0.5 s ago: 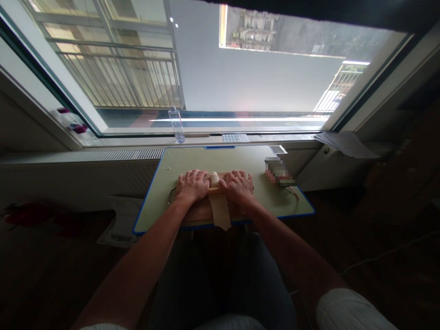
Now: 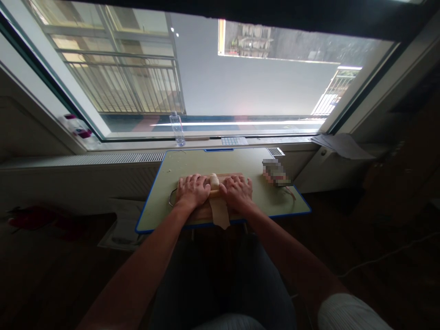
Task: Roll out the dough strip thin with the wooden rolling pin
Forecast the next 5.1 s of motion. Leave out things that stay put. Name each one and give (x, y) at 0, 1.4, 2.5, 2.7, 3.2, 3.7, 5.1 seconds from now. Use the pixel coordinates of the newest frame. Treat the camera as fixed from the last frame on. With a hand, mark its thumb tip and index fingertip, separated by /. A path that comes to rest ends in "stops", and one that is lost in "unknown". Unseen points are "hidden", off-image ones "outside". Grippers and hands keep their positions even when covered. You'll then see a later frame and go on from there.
right hand: (221, 184)/(227, 183) (221, 185)/(227, 185) (222, 185)/(228, 186) (222, 185)/(227, 185) (222, 185)/(228, 186) (221, 182)/(226, 175) (221, 178)/(225, 172)

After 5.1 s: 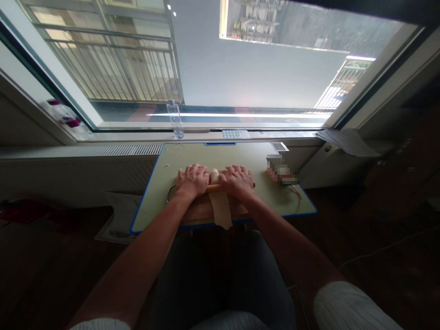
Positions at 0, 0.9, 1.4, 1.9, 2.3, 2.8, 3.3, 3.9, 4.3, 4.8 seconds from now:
wooden rolling pin: (215, 188) (218, 191) (216, 181) (215, 184) (218, 190) (218, 196) (218, 200) (215, 177) (216, 175) (215, 172)
left hand: (207, 174)/(207, 170) (207, 191)/(204, 180) (206, 171)/(203, 167) (206, 176)/(204, 169) (209, 187)/(206, 178) (207, 201)/(208, 192) (203, 203)/(206, 196) (205, 182)/(202, 177) (207, 173)/(200, 176) (205, 166)/(205, 160)
right hand: (223, 175)/(227, 168) (227, 184)/(234, 177) (221, 171)/(223, 167) (226, 172)/(228, 168) (226, 184)/(231, 181) (229, 199)/(233, 190) (229, 203)/(231, 196) (224, 182)/(229, 176) (220, 176)/(227, 171) (228, 167)/(226, 168)

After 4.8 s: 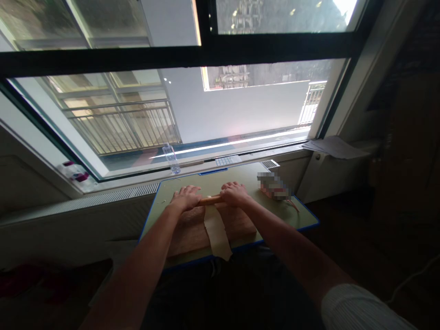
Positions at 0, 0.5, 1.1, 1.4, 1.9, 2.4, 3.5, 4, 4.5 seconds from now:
wooden rolling pin: (212, 200) (213, 204) (211, 204) (210, 203) (212, 206) (213, 207) (212, 210) (213, 209) (212, 216)
left hand: (200, 195)/(200, 189) (199, 198)/(200, 197) (203, 201)/(203, 196) (204, 199)/(203, 194) (202, 200)/(201, 199) (201, 203)/(197, 211) (205, 206)/(201, 204) (203, 197)/(197, 195) unknown
right hand: (222, 193)/(222, 193) (224, 196)/(227, 201) (217, 196)/(221, 190) (215, 192)/(221, 187) (221, 197)/(220, 196) (223, 198)/(228, 202) (217, 202)/(218, 199) (221, 198)/(225, 194) (222, 204)/(226, 199)

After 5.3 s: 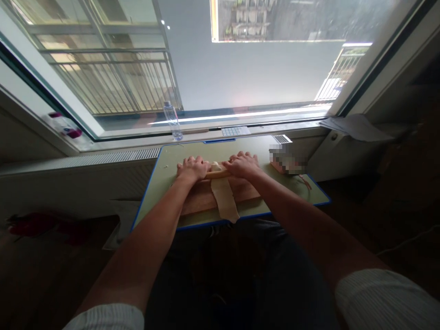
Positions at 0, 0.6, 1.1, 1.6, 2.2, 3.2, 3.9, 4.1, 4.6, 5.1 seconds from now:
wooden rolling pin: (217, 174) (216, 175) (216, 181) (217, 181) (216, 176) (217, 183) (217, 179) (217, 177) (217, 179) (217, 183)
left hand: (206, 161)/(202, 163) (203, 163)/(203, 166) (206, 168)/(205, 165) (207, 169)/(205, 166) (208, 161)/(205, 160) (207, 174)/(204, 170) (210, 166)/(207, 162) (211, 163)/(206, 159) (211, 166)/(207, 163) (210, 172)/(205, 168)

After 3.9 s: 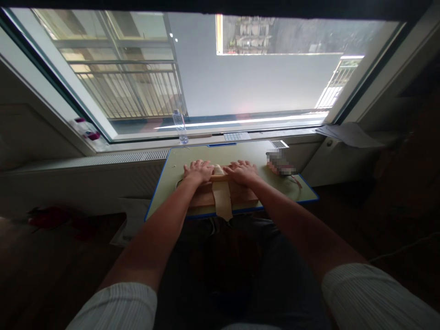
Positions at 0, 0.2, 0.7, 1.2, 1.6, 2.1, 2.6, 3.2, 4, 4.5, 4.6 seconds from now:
left hand: (214, 167)/(211, 164) (214, 164)/(210, 161) (215, 167)/(211, 164) (214, 172)/(209, 168) (212, 171)/(209, 168) (215, 163)/(210, 161) (214, 173)/(209, 169) (214, 163)/(210, 161) (214, 176)/(210, 171) (214, 170)/(209, 166) (214, 169)/(209, 165)

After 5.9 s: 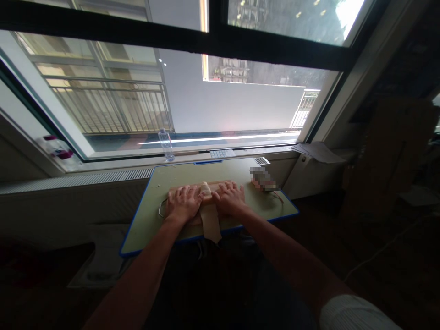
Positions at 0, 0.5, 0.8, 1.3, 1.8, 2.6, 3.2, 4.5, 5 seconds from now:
left hand: (202, 193)/(195, 187) (203, 182)/(196, 180) (204, 184)/(196, 182) (201, 191)/(196, 187) (203, 180)/(197, 180) (202, 184)/(196, 183) (199, 198)/(194, 190) (203, 191)/(196, 186) (201, 195)/(195, 188)
right hand: (212, 192)/(218, 186) (209, 183)/(215, 178) (210, 184)/(217, 180) (214, 190)/(218, 185) (210, 181)/(214, 180) (211, 186)/(218, 181) (214, 196)/(223, 188) stops

